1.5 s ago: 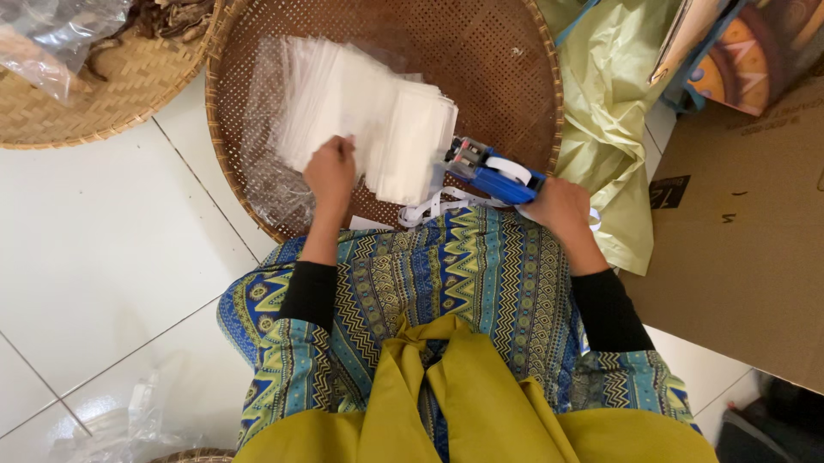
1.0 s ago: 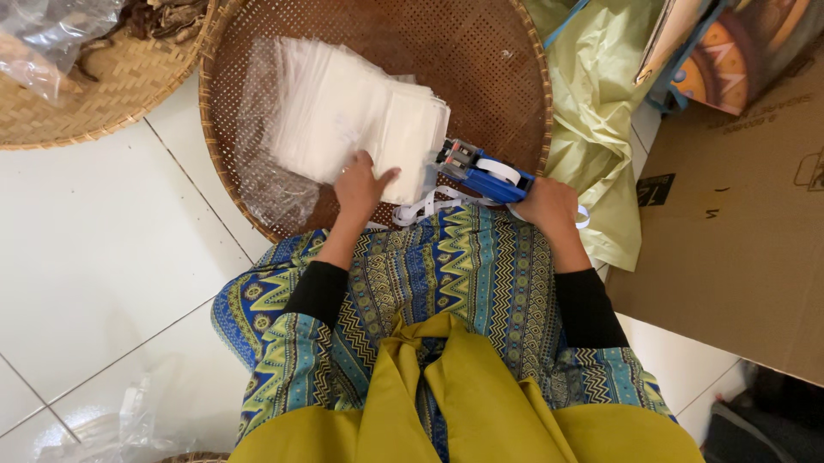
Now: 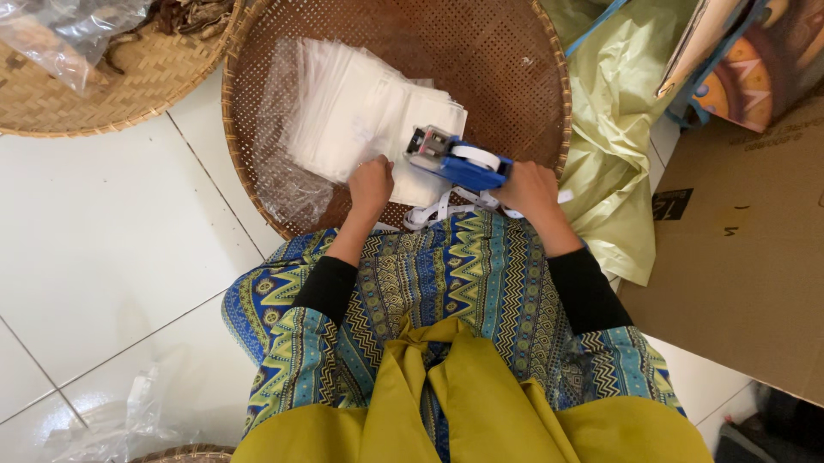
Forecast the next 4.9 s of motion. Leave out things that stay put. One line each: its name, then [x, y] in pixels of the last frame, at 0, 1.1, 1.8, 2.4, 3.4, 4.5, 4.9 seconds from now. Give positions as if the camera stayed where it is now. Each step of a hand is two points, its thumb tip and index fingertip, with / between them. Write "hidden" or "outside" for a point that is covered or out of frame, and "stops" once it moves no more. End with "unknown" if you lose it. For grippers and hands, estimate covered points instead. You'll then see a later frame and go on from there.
blue price label gun: [463, 161] [497, 179] [478, 160] [473, 157] [481, 180] [493, 185] [498, 179]
small clear plastic bag: [420, 144] [425, 142] [345, 110] [345, 110] [345, 110] hidden hidden
small clear plastic bag: hidden hidden [410, 133] [410, 133] [412, 142] [356, 115] [356, 115]
left hand: [391, 164]/[384, 169] [385, 159]/[387, 153] [396, 180]/[374, 155] [394, 193]/[386, 204] [400, 179]/[373, 171] [416, 177]/[384, 158] [396, 159]/[385, 164]
right hand: [492, 192]/[512, 181] [522, 210]/[545, 202] [511, 190]/[524, 183] [509, 185]/[518, 178] [508, 204]/[521, 194] [518, 209]/[534, 201] [518, 206]/[538, 197]

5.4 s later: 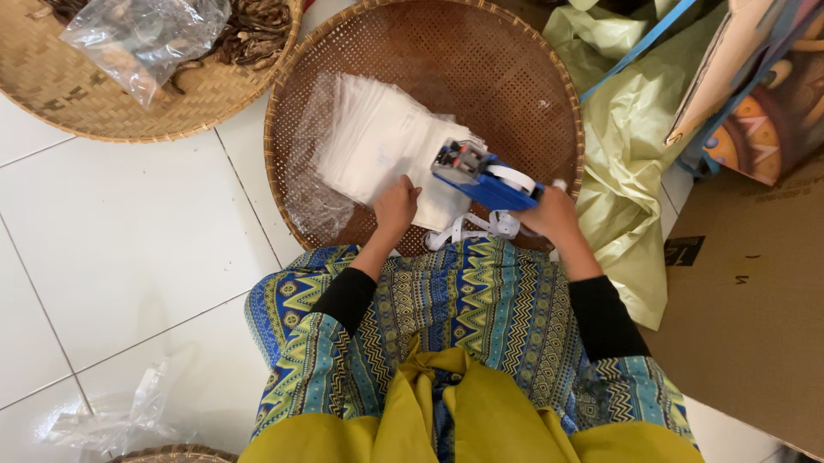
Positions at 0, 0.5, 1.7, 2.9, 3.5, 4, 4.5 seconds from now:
blue price label gun: [492, 179] [510, 192] [515, 190] [516, 189] [514, 194] [504, 184] [501, 188]
small clear plastic bag: [442, 177] [441, 179] [384, 145] hidden hidden hidden hidden
small clear plastic bag: hidden hidden [438, 180] [365, 138] [383, 143] stops
left hand: [421, 188]/[408, 189] [417, 184]/[407, 186] [411, 177]/[402, 186] [344, 146]/[333, 143] [419, 189]/[404, 190] [411, 179]/[405, 182] [414, 178]/[407, 180]
right hand: [511, 213]/[529, 196] [530, 225]/[558, 216] [533, 225]/[551, 212] [541, 224]/[563, 213] [539, 226]/[561, 217] [525, 215]/[542, 202] [523, 218]/[549, 209]

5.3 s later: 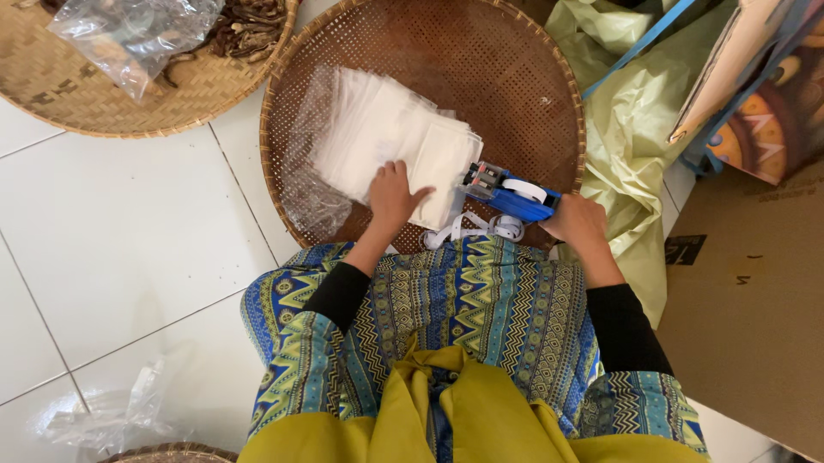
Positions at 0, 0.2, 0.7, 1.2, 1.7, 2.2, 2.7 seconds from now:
blue price label gun: [514, 193] [513, 193] [512, 190] [473, 176] [520, 191] stops
small clear plastic bag: [440, 174] [440, 174] [439, 172] [439, 175] [399, 131] [386, 135] [386, 135]
left hand: [427, 187]/[399, 171] [417, 183]/[402, 184] [408, 171]/[403, 179] [409, 175]/[402, 179] [384, 153]/[376, 159] [427, 196]/[404, 185] [417, 190]/[408, 171]
right hand: [541, 224]/[562, 214] [541, 224]/[561, 215] [534, 218]/[554, 209] [502, 204]/[519, 196] [546, 222]/[569, 212] stops

